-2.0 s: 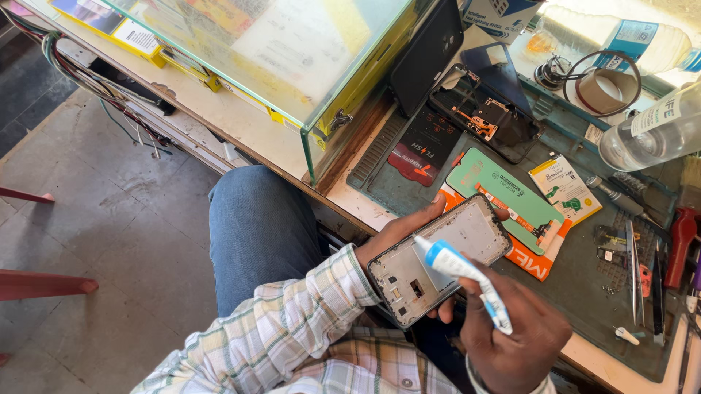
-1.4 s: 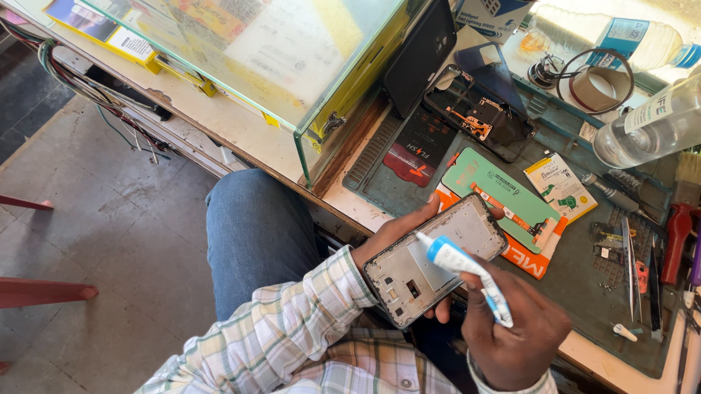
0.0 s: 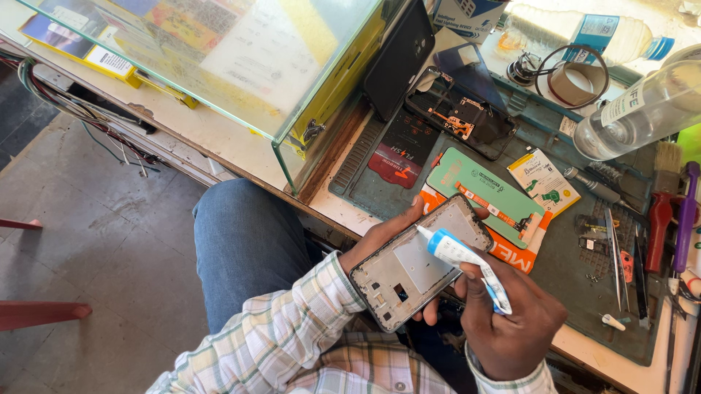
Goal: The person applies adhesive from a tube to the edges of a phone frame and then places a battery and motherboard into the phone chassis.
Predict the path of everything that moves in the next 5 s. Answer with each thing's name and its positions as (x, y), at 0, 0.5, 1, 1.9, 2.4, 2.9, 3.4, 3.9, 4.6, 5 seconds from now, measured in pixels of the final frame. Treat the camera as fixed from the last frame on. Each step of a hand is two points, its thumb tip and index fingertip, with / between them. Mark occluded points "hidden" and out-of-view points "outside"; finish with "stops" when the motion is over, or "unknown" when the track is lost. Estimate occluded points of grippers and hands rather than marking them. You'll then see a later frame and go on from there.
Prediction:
white and blue glue tube: (467, 259) (469, 254) (476, 251) (483, 251) (487, 247) (496, 242) (487, 244) (497, 240) stops
left hand: (412, 200)/(464, 252) (411, 199)/(467, 252) (414, 196)/(472, 246) (412, 198)/(474, 230) (416, 196)/(475, 236) (416, 199)/(474, 231) (416, 196)/(482, 222) (414, 201)/(469, 243) stops
right hand: (467, 263)/(472, 249) (472, 261)/(474, 247) (477, 257)/(484, 241) (484, 260)/(495, 242) (489, 256)/(496, 239) (495, 248)/(507, 235) (486, 253)/(494, 238) (497, 248)/(509, 234) stops

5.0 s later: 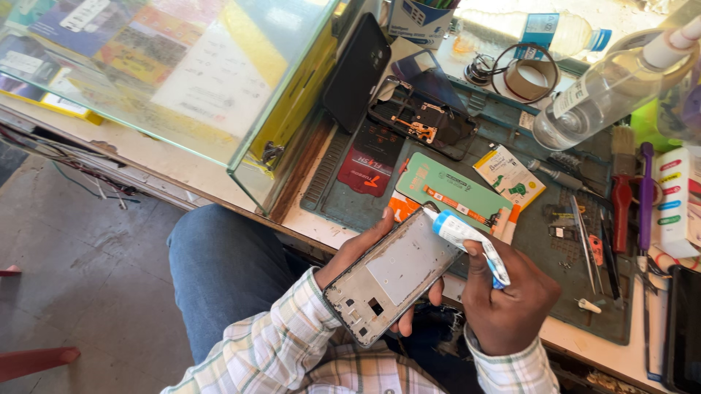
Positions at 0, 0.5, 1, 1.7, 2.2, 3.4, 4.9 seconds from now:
gray phone frame: (394, 275) (395, 275) (424, 293) (423, 296) (424, 296) (436, 295) (432, 296)
white and blue glue tube: (471, 238) (488, 233) (477, 247) (475, 247) (476, 243) (468, 258) (488, 254)
left hand: (383, 211)/(442, 245) (386, 209)/(446, 249) (392, 242)/(438, 247) (395, 243)/(437, 246) (396, 243)/(436, 252) (402, 250)/(441, 219) (394, 247)/(438, 251)
right hand: (468, 244)/(477, 231) (486, 237)/(494, 233) (468, 250)/(472, 239) (469, 252)/(473, 244) (472, 248)/(475, 240) (463, 262)/(473, 248) (484, 257)/(485, 245)

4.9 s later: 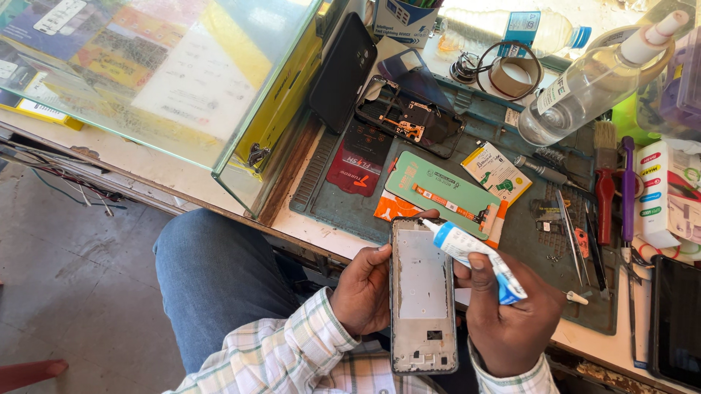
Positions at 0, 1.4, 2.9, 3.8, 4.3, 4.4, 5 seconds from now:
white and blue glue tube: (478, 253) (460, 252) (508, 250) (490, 255) stops
left hand: (385, 247)/(428, 250) (387, 246)/(429, 253) (373, 237)/(435, 220) (372, 248)/(438, 227) (378, 251)/(438, 236) (378, 251)/(437, 237) (388, 258)/(442, 232)
right hand: (473, 256)/(474, 244) (456, 258)/(465, 243) (510, 253)/(500, 250) (487, 257)/(493, 249) (478, 257)/(487, 244) (478, 256)/(486, 245) (481, 255)/(494, 247)

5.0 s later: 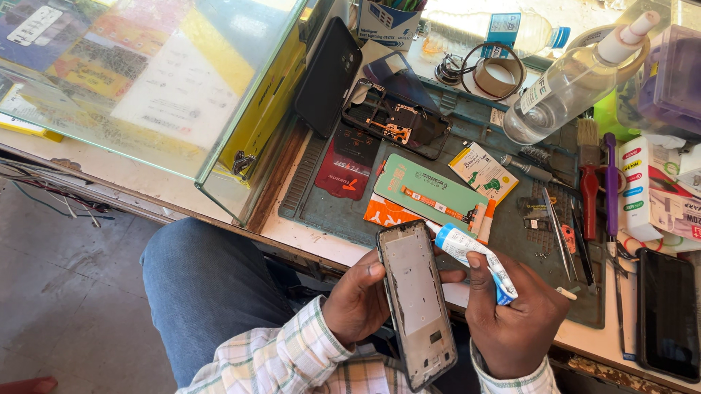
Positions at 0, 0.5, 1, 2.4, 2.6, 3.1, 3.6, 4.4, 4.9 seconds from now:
gray phone frame: (415, 303) (420, 300) (423, 301) (427, 297) (427, 297) (426, 297) (424, 293) stops
white and blue glue tube: (476, 254) (480, 255) (478, 256) (473, 269) (474, 271) (477, 281) (487, 291) (482, 289) (482, 293)
left hand: (379, 262)/(432, 234) (384, 272)/(427, 230) (389, 274)/(424, 235) (406, 289)/(424, 231) (405, 287)/(423, 229) (403, 283)/(421, 228) (401, 283)/(419, 226) stops
right hand: (470, 256)/(483, 247) (474, 259)/(484, 250) (473, 257)/(483, 249) (472, 271)/(485, 263) (473, 275)/(484, 267) (474, 282)/(488, 274) (486, 293)/(499, 285) (479, 290)/(489, 283) (480, 295)/(491, 286)

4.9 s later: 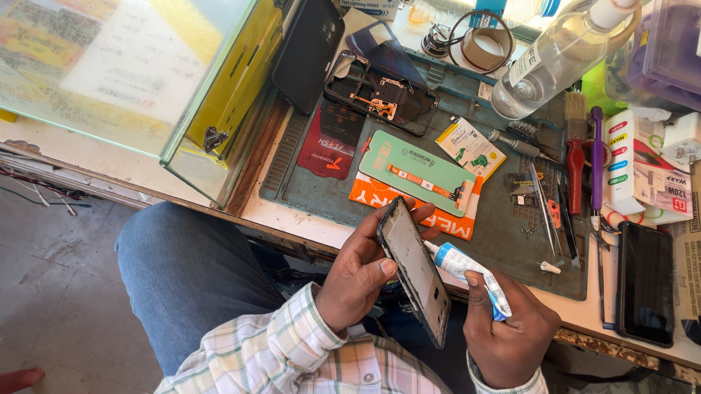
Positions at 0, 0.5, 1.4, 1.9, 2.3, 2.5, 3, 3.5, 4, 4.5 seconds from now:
gray phone frame: (414, 270) (413, 270) (408, 261) (449, 255) (441, 282) (432, 274) (405, 255) stops
white and blue glue tube: (472, 271) (476, 272) (508, 281) (573, 241) (542, 216) (521, 214) (458, 266) (445, 264) (450, 261) (448, 258)
left hand: (390, 261)/(406, 201) (390, 261)/(407, 201) (374, 283)/(395, 188) (425, 331)/(415, 196) (344, 226)/(458, 218) (360, 220)/(459, 226) (369, 231)/(424, 227) (371, 230)/(424, 230) (372, 229)/(426, 234) (371, 231)/(426, 236)
right hand: (470, 274)/(481, 264) (473, 271)/(485, 264) (526, 287)/(506, 255) (595, 263)/(555, 229) (578, 228)/(534, 201) (538, 226)/(513, 194) (454, 271)/(457, 256) (438, 266)/(443, 251) stops

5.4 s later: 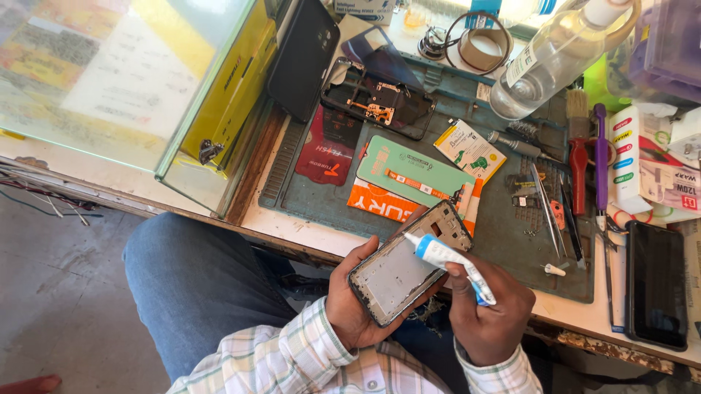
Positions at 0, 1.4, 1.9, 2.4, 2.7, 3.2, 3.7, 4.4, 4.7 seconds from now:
white and blue glue tube: (455, 260) (470, 254) (476, 247) (471, 256) (473, 251) (480, 247) (482, 247) stops
right hand: (450, 264)/(460, 255) (465, 256)/(470, 247) (473, 248)/(478, 240) (466, 258)/(472, 248) (471, 252)/(477, 243) (478, 249)/(481, 243) stops

